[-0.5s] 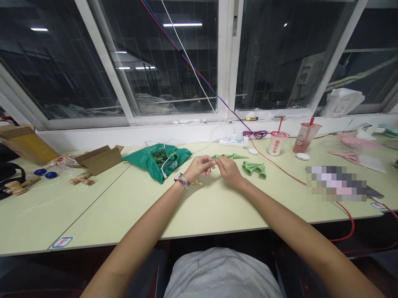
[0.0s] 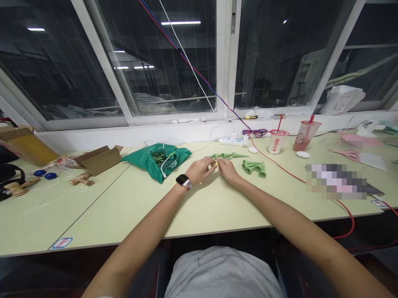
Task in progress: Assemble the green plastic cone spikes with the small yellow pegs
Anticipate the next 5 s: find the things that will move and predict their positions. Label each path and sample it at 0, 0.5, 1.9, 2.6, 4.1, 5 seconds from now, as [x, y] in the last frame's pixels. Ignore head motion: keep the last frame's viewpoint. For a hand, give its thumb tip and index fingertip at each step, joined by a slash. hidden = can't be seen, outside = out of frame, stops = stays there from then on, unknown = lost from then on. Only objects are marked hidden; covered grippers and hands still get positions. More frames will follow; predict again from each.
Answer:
small yellow peg: [216, 165] hidden [213, 159] [213, 159] [215, 160] [200, 178]
left hand: [218, 167]/[216, 167] [217, 160]/[215, 169] [215, 158]/[210, 164] [211, 155]/[207, 165] [199, 149]/[196, 157] [178, 173]/[180, 173]

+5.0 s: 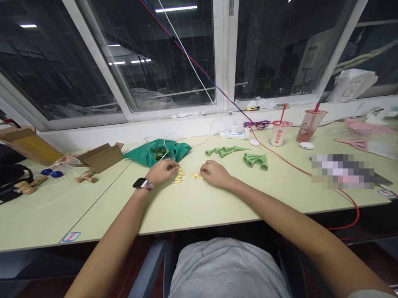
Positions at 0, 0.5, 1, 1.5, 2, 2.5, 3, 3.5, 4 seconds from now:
green plastic cone: [240, 148] [240, 148] [240, 148] [236, 147] [236, 144] [212, 147] [210, 155] [210, 153] [199, 145]
left hand: [179, 168]/[181, 168] [185, 172]/[186, 174] [184, 171]/[185, 173] [182, 169]/[184, 170] [180, 161]/[182, 162] [215, 153]/[213, 140] [216, 155]/[214, 148] [215, 153]/[214, 147] [202, 144]/[198, 136]
right hand: [201, 172]/[201, 174] [206, 168]/[204, 170] [206, 168]/[205, 170] [238, 149]/[235, 143] [240, 145]/[237, 142] [213, 147]/[212, 142] [213, 151]/[217, 157] [212, 151]/[216, 156] [244, 124]/[247, 132]

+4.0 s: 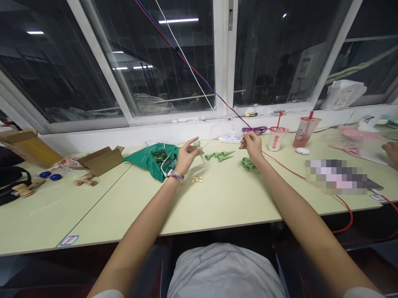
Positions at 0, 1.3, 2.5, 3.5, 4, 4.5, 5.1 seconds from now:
green plastic cone: [199, 150] hidden [241, 158] stops
small yellow peg: [243, 139] [249, 135] [215, 160] stops
left hand: [202, 149]/[198, 140] [239, 155]/[243, 156] [218, 160]/[214, 168] [214, 164]/[214, 166] [216, 159]/[209, 166] [216, 158]/[214, 168] [216, 155]/[214, 165]
right hand: [243, 130]/[245, 138] [251, 129]/[250, 137] [214, 155]/[214, 170] [215, 154]/[219, 166] [216, 155]/[219, 165] stops

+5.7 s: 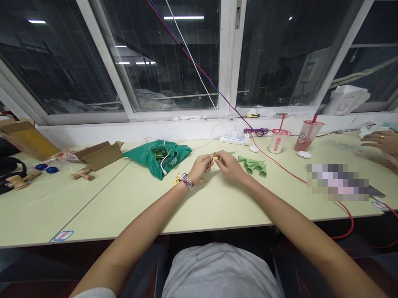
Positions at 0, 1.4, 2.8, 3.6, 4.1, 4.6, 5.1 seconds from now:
green plastic cone: hidden hidden [225, 159] [225, 159] [224, 160] [223, 161] [214, 163]
small yellow peg: [215, 158] [213, 160] [202, 173] [201, 177] stops
left hand: [215, 153]/[212, 163] [215, 154]/[212, 164] [186, 158]/[183, 164] [180, 171]/[182, 171] [182, 172]/[180, 175] [182, 171]/[182, 173] [195, 167]/[195, 165]
right hand: [215, 159]/[215, 161] [215, 157]/[215, 156] [203, 173]/[203, 174] [204, 173]/[202, 176] [218, 162]/[214, 157] [226, 164]/[221, 158] [212, 161]/[208, 155]

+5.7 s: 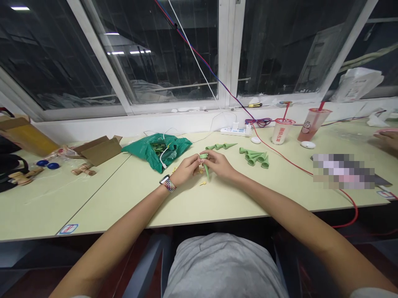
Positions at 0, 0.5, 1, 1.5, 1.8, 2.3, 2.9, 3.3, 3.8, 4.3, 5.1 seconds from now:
green plastic cone: [205, 163] [207, 161] [246, 133] [253, 152] stops
small yellow peg: hidden [203, 157] [187, 149] [187, 151] [187, 152] [199, 161] [205, 162] stops
left hand: [203, 159]/[199, 167] [204, 158]/[201, 163] [186, 146]/[185, 153] [187, 148]/[185, 154] [189, 149]/[186, 155] [202, 162]/[201, 161] [205, 164]/[203, 167] [205, 164]/[204, 168] [205, 162]/[203, 170] [206, 164]/[203, 172] [205, 163]/[203, 166]
right hand: [201, 160]/[199, 156] [201, 154]/[203, 155] [244, 138]/[242, 131] [261, 154]/[250, 152] [264, 151]/[253, 149] [206, 161]/[205, 160] [205, 161]/[208, 167] [203, 163]/[207, 169] [202, 164]/[207, 168] stops

